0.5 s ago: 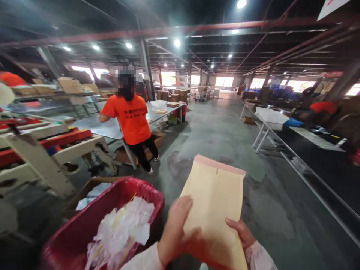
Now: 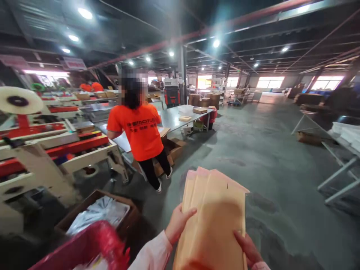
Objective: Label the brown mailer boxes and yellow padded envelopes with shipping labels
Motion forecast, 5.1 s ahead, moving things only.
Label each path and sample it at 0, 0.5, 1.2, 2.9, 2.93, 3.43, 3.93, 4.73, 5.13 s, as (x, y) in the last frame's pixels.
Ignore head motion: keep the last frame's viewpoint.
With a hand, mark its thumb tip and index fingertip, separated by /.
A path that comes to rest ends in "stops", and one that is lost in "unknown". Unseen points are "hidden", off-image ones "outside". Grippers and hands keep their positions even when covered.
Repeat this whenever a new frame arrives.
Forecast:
stack of yellow padded envelopes: (214, 219) (229, 159) (210, 128) (192, 116) stops
small white paper slip: hidden hidden hidden (190, 105) (189, 105) (191, 114) stops
white pen with black tip: hidden hidden hidden hidden hidden (187, 109) (188, 111) (190, 116) (190, 116)
left hand: (196, 209)/(195, 205) (221, 142)/(221, 148) (203, 118)/(201, 122) (187, 104)/(186, 104) (187, 104)/(186, 105) (190, 114)/(188, 114) (191, 116)/(190, 115) stops
right hand: (231, 228)/(226, 227) (239, 158)/(235, 160) (216, 119)/(216, 122) (190, 104)/(189, 105) (189, 104)/(189, 105) (188, 106)/(187, 106) unknown

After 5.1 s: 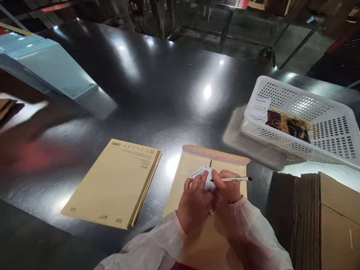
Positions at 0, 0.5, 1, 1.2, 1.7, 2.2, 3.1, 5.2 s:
small white paper slip: (204, 182) (204, 182) (204, 181) (203, 181) (214, 194) (236, 203) hidden hidden
white pen with black tip: (231, 179) (230, 178) (229, 178) (229, 179) (256, 174) (315, 124) (315, 124) hidden
left hand: (213, 196)/(215, 192) (211, 197)/(213, 194) (211, 197)/(212, 196) (211, 197)/(212, 195) (202, 191)/(205, 168) unknown
right hand: (213, 170)/(218, 185) (213, 171)/(219, 185) (213, 171)/(221, 186) (213, 172)/(221, 185) (241, 166)/(245, 176) (248, 198)/(247, 174) outside/(355, 202) (253, 246)/(260, 211)

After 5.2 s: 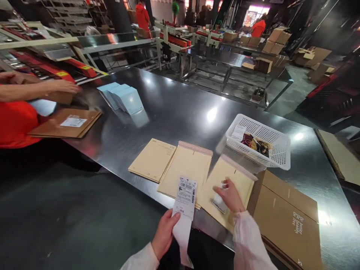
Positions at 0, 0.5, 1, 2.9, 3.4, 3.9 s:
strip of shipping labels: (183, 214) (182, 223) (177, 216) (168, 219) (174, 214) (170, 204)
yellow padded envelope: hidden hidden hidden (186, 171) (206, 159) (223, 188)
white shipping label: hidden hidden (181, 205) (185, 175) (203, 165) (217, 191)
left hand: (181, 213)/(183, 211) (179, 197)/(178, 204) (180, 203)/(172, 211) (171, 214)/(171, 218) (177, 208)/(176, 210) (159, 168)/(165, 179)
right hand: (217, 186)/(225, 179) (184, 208)/(184, 209) (184, 193)/(184, 188) (200, 172)/(207, 170) (225, 167)/(220, 169) unknown

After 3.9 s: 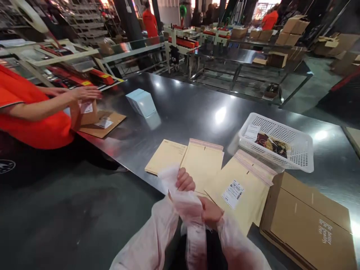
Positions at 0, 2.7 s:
strip of shipping labels: (186, 204) (194, 198)
yellow padded envelope: (239, 191) (241, 175)
white shipping label: (233, 194) (238, 183)
left hand: (175, 168)/(179, 180) (196, 194)/(195, 198)

